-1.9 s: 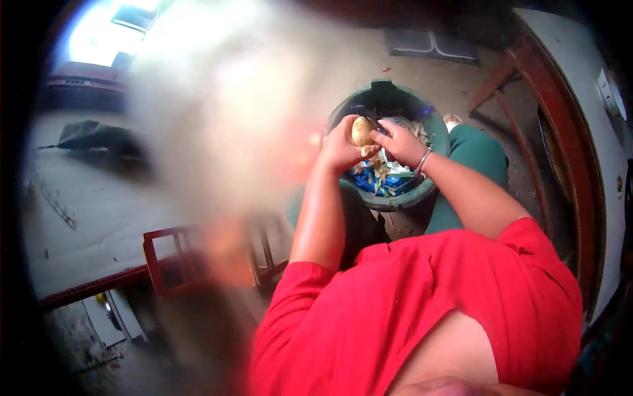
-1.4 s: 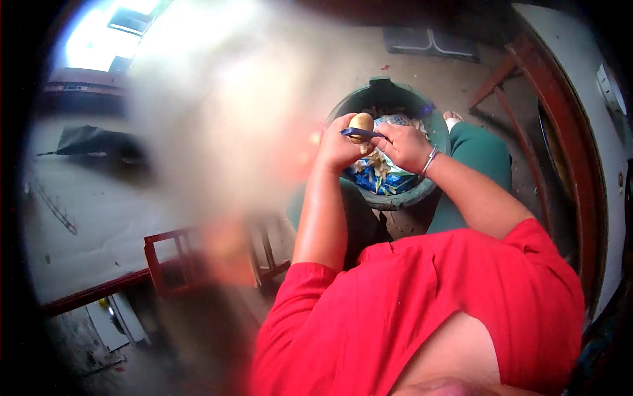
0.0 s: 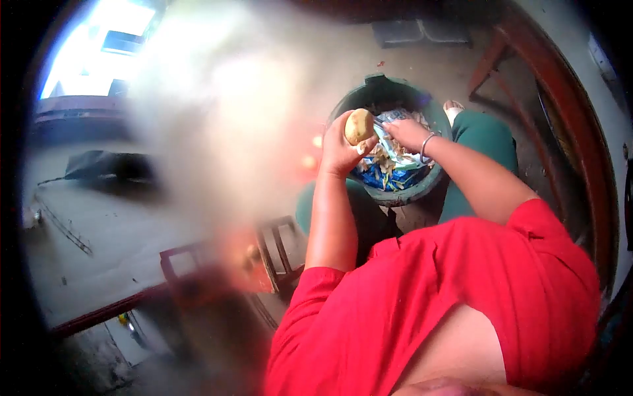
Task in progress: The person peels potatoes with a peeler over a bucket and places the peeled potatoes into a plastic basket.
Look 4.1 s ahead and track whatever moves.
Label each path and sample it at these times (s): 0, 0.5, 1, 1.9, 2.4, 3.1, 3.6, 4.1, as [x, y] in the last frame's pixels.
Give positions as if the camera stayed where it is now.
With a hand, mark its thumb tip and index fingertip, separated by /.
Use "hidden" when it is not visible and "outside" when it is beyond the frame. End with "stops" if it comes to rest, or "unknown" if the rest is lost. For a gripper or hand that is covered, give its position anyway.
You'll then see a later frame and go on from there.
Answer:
dark blue peeler: [379, 122] [362, 119] [361, 131] [380, 120] [364, 114] [366, 110] [365, 122] [366, 118]
left hand: [379, 140]/[360, 114] [373, 139]/[358, 117] [373, 141]/[360, 118] [375, 143]/[359, 115] [375, 141]/[359, 113] [378, 144]/[366, 117] [380, 145]/[370, 119] [378, 145]/[369, 123]
right hand: [382, 128]/[389, 133] [377, 128]/[378, 127] [373, 138]/[381, 135] [383, 120]/[393, 128] [378, 122]/[385, 125] [380, 119]/[387, 122] [377, 131]/[386, 130] [378, 126]/[386, 127]

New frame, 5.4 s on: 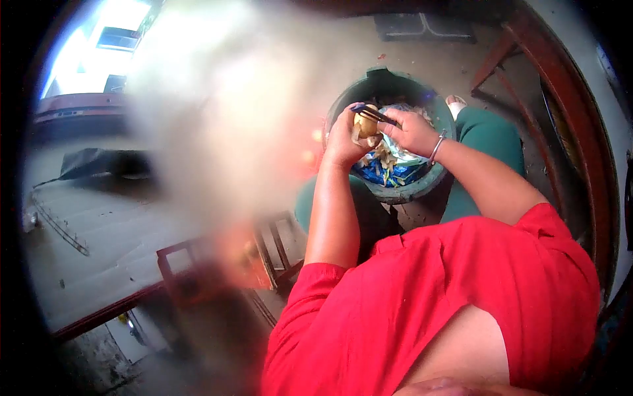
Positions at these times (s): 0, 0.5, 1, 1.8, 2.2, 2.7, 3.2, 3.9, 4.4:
yellow potato: [365, 122] [361, 114] [355, 111] [365, 115] [367, 117] stops
dark blue peeler: [374, 115] [371, 129] [373, 126] [370, 125] [372, 121] [376, 115] [385, 96] [376, 113] [380, 100]
left hand: [380, 138]/[367, 110] [371, 133]/[353, 101] [361, 128]/[345, 95] [371, 132]/[358, 101] [373, 133]/[363, 104] [373, 134]/[367, 109] [375, 135]/[369, 107] [380, 135]/[367, 103] [377, 134]/[363, 102]
right hand: [379, 126]/[382, 123] [380, 140]/[389, 134] [383, 137]/[390, 131] [380, 135]/[389, 132] [380, 129]/[391, 124] [382, 124]/[394, 124] [393, 102]/[400, 111] [385, 122]/[393, 121] [389, 112]/[395, 115]

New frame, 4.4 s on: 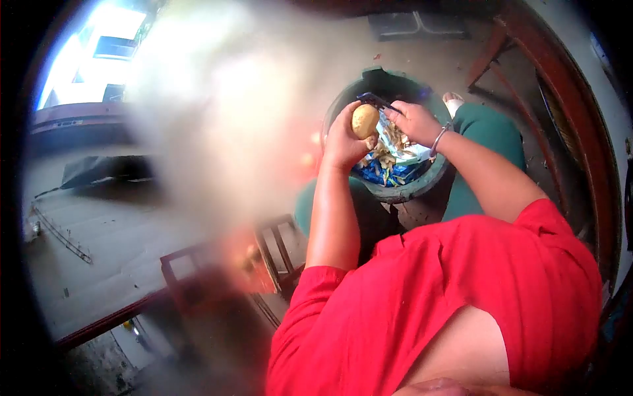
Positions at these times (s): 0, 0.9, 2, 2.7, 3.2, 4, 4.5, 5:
dark blue peeler: [376, 101] [374, 110] [380, 100] [392, 122] [373, 114] [375, 109] [386, 97] [377, 100]
left hand: [375, 135]/[359, 104] [377, 140]/[364, 114] [385, 133]/[366, 103] [391, 133]/[372, 105] [381, 128]/[365, 101] [380, 129]/[372, 111] [384, 128]/[367, 105] [382, 130]/[366, 105]
right hand: [386, 112]/[392, 115] [382, 120]/[385, 114] [389, 104]/[384, 117] [385, 119]/[392, 134] [382, 122]/[391, 119] [385, 121]/[390, 114] [394, 104]/[398, 110] [387, 112]/[388, 115]

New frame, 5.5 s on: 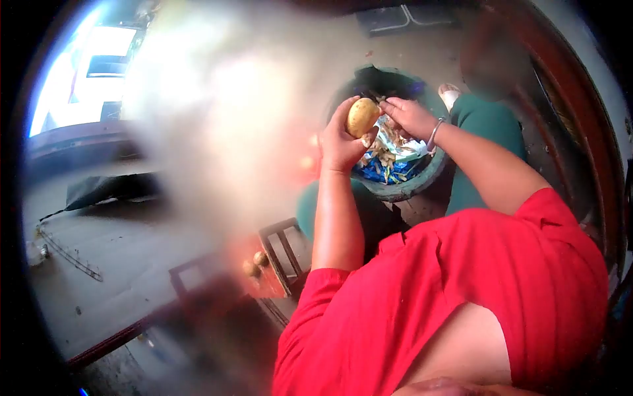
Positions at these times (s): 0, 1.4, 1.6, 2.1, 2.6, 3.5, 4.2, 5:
dark blue peeler: [377, 99] [363, 125] [364, 127] [368, 120] [371, 118] [378, 102] stops
left hand: [375, 129]/[357, 100] [378, 128]/[357, 112] [376, 127]/[357, 115] [377, 132]/[363, 120] [377, 133]/[363, 120] [381, 137]/[362, 113] [383, 139]/[373, 117] [380, 135]/[368, 110]
right hand: [380, 104]/[381, 116] [388, 133]/[385, 124] [389, 132]/[385, 124] [391, 128]/[389, 119] [390, 127]/[390, 120] [389, 118]/[391, 111] [390, 122]/[387, 114] [386, 119]/[385, 111]

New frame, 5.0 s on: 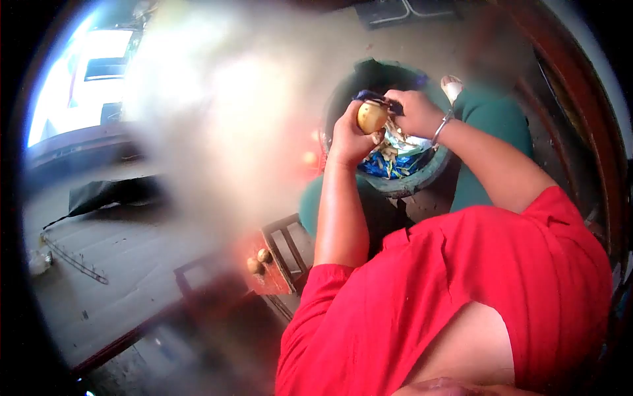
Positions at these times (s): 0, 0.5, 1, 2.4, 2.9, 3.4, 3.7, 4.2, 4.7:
dark blue peeler: [378, 99] [384, 92] [379, 95] [380, 100] [382, 100] [386, 98] [378, 97] [370, 117] [375, 108]
right hand: [387, 114]/[386, 106] [391, 113]/[396, 112] [385, 112]/[386, 104] [392, 115]/[392, 111] [390, 125]/[393, 123] [394, 121]/[398, 118] [384, 115]/[388, 109] [388, 120]/[394, 115] [392, 116]/[396, 111]

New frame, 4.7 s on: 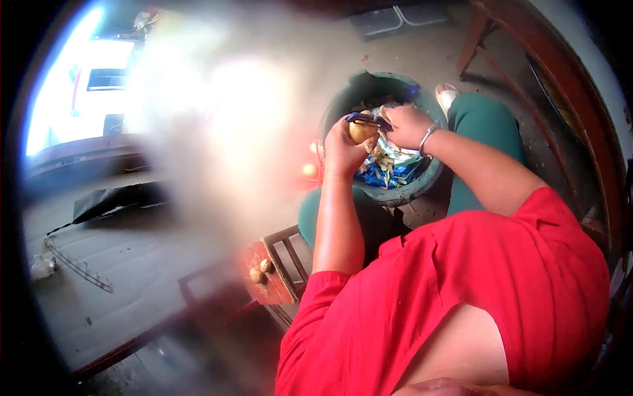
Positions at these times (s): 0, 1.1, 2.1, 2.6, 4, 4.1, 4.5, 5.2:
dark blue peeler: [368, 121] [369, 112] [367, 120] [364, 133] [367, 136] [366, 134] [370, 110] [374, 100]
right hand: [385, 128]/[389, 123] [381, 130]/[374, 114] [384, 125]/[386, 120] [384, 134]/[382, 126] [383, 138]/[382, 129] [383, 135]/[381, 127] [383, 119]/[386, 113] [382, 112]/[387, 105]

